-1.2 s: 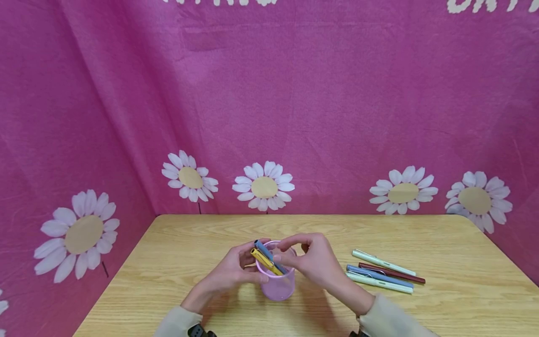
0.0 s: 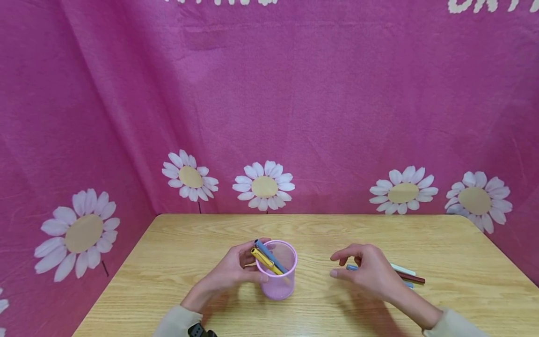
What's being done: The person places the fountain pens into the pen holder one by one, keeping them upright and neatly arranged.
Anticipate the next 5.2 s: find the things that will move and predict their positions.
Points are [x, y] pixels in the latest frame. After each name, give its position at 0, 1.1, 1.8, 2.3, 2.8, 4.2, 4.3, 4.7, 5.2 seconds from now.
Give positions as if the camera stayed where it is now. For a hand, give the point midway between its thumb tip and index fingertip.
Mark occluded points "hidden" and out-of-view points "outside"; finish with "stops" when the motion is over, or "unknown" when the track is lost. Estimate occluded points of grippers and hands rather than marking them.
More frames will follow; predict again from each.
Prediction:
mint green fountain pen: [381, 283] [381, 283] [377, 283] [375, 286] [374, 287] [370, 292] [369, 292] [363, 295] [364, 295]
right hand: [331, 261] [365, 277] [369, 278] [367, 281] [366, 283] [356, 288] [355, 288] [352, 289] [349, 291]

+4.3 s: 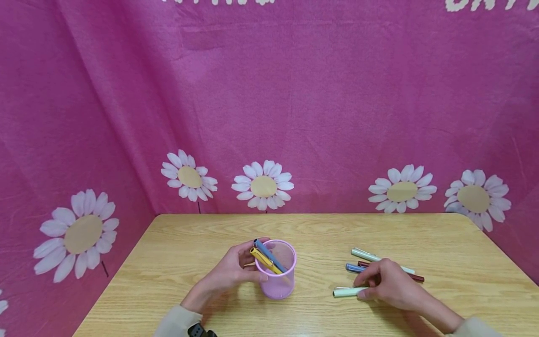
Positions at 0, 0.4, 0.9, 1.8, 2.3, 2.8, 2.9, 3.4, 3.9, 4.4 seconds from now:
mint green fountain pen: [365, 290] [360, 292] [362, 293] [360, 291] [358, 287] [354, 282] [352, 281] [346, 279] [340, 274] [332, 268]
right hand: [354, 287] [351, 288] [348, 290] [347, 288] [345, 284] [342, 279] [341, 278] [336, 274] [331, 269] [324, 264]

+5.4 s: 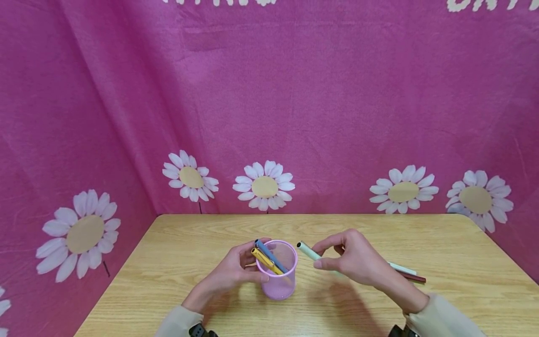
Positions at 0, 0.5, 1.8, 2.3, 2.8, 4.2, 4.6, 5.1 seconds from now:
mint green fountain pen: [320, 259] [317, 255] [296, 237] [286, 239] [282, 245] [279, 255] [279, 259] [276, 262]
right hand: [314, 255] [311, 250] [294, 231] [285, 232] [282, 235] [278, 247] [278, 252] [276, 255]

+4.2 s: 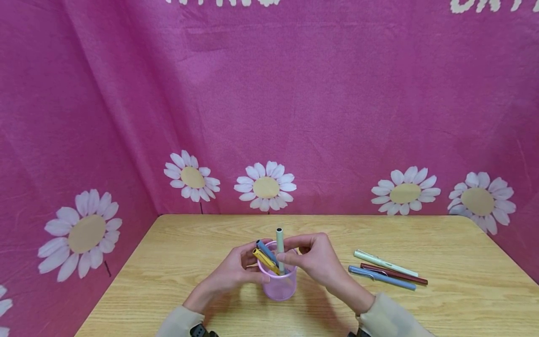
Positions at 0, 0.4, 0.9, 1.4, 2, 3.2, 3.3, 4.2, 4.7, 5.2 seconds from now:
mint green fountain pen: [280, 256] [280, 260] [277, 263] [271, 268] stops
right hand: [280, 248] [280, 253] [278, 255] [289, 252] [317, 252] [353, 266] [356, 268] [370, 273] stops

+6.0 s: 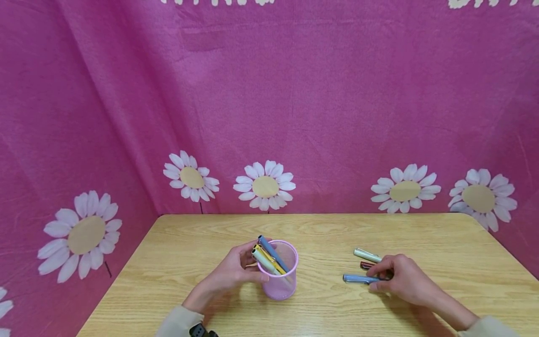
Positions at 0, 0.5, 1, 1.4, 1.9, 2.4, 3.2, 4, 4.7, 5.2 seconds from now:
blue fountain pen: [376, 281] [370, 286] [367, 287] [365, 288] [364, 288] [362, 285] [354, 276] [343, 271] [333, 263] [324, 257]
right hand: [366, 279] [358, 283] [354, 285] [351, 285] [349, 287] [348, 283] [343, 272] [336, 264] [325, 255] [317, 251]

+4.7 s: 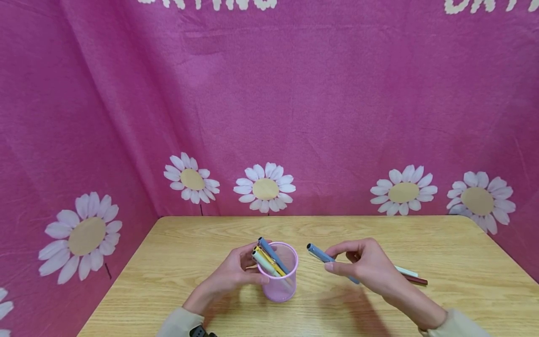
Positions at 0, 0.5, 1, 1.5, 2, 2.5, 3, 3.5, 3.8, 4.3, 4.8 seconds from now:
blue fountain pen: [333, 264] [324, 258] [311, 250] [301, 243] [289, 238] [282, 243] [283, 250] [283, 254] [278, 262] stops
right hand: [325, 257] [317, 252] [306, 243] [298, 236] [288, 230] [283, 234] [282, 241] [282, 246] [284, 249] [311, 255] [342, 264]

